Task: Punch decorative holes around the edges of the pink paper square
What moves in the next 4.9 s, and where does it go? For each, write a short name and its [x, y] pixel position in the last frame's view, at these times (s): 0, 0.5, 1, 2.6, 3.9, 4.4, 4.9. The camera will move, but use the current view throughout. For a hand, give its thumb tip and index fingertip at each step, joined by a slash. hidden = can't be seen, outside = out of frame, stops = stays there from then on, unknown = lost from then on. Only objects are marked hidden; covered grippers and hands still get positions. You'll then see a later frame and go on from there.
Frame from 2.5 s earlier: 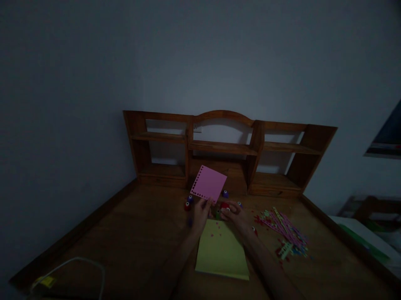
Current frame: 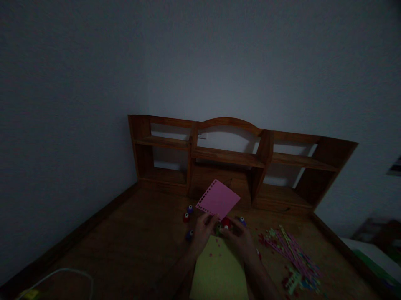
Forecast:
pink paper square: [218, 200] [220, 200] [223, 203] [226, 207] [223, 207] [214, 202] [214, 202]
left hand: [218, 215]/[219, 219] [219, 216]/[220, 218] [220, 218]/[220, 227] [223, 221]/[224, 229] [222, 220]/[220, 232] [215, 213]/[217, 217] [216, 213]/[217, 221]
right hand: [222, 230]/[224, 218] [223, 229]/[226, 217] [228, 223]/[227, 223] unknown

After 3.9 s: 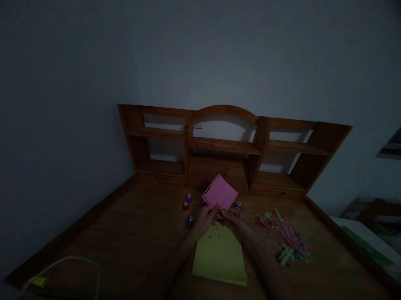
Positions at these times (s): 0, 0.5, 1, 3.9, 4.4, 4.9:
pink paper square: [220, 194] [211, 189] [211, 190] stops
left hand: [220, 206]/[218, 216] [212, 200]/[215, 204] [214, 199]/[215, 207] [214, 201]/[215, 213] stops

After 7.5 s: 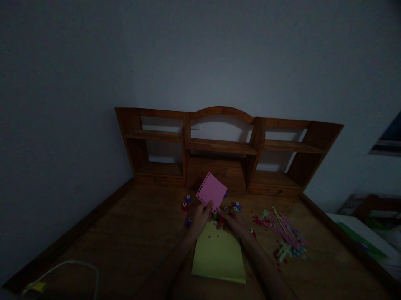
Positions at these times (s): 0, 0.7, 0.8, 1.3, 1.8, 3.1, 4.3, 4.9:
red craft punch: [221, 218] [221, 219] [221, 219] [221, 219] [221, 219] [220, 220] [247, 217] [235, 220]
right hand: [220, 209]/[221, 219] [220, 209]/[221, 219] [220, 209]/[221, 219] [220, 210]/[221, 220] [219, 211]/[221, 220] [219, 211]/[221, 220] [235, 214]/[246, 193] unknown

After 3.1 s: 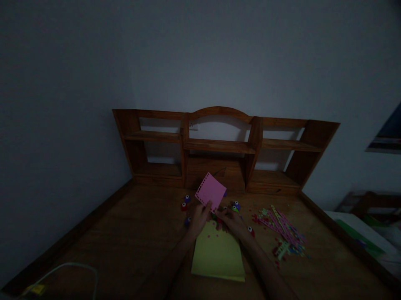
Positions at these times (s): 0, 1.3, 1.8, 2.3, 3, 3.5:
red craft punch: [219, 220] [244, 216] [233, 220] [226, 222] [223, 219] [223, 221]
right hand: [218, 210]/[220, 220] [232, 213]/[243, 192] unknown

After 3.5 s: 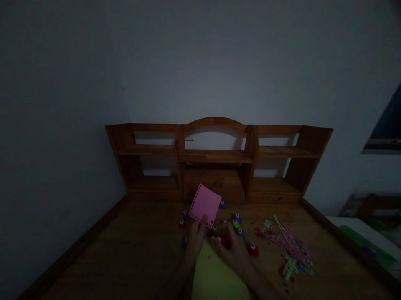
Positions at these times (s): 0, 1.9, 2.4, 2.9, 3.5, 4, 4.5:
red craft punch: [223, 239] [220, 242] [220, 243] [222, 239] [223, 224] [223, 223] [237, 210]
right hand: [217, 237]/[218, 230] [214, 242]/[215, 234] [214, 243]/[215, 237] [214, 238]/[217, 232] [225, 226]/[224, 222] [224, 228]/[224, 223] [236, 208]/[234, 207]

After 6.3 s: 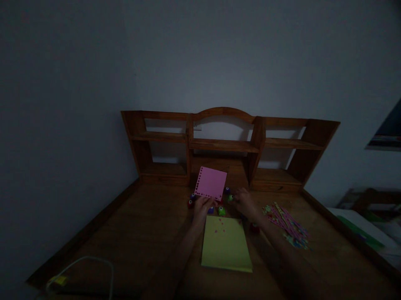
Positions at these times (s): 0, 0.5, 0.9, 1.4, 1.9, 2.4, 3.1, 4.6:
pink paper square: [211, 184] [212, 187] [221, 187] [222, 185] [223, 186] [223, 188] [227, 192] [225, 195]
green craft punch: [231, 198] [234, 200] [232, 202] [227, 205] [227, 206] [228, 206] [227, 209] [227, 213]
left hand: [214, 197]/[214, 201] [218, 198]/[217, 201] [221, 201]/[221, 202] [219, 199]/[219, 199] [219, 199]/[219, 199] [220, 201]/[221, 202] [223, 204]/[224, 206] [223, 204]/[224, 210]
right hand: [232, 201]/[230, 196] [230, 205]/[232, 197] [229, 207]/[231, 200] [225, 212]/[227, 205] [224, 213]/[226, 206] [226, 209]/[227, 207] [228, 208]/[227, 210] [226, 210]/[226, 211]

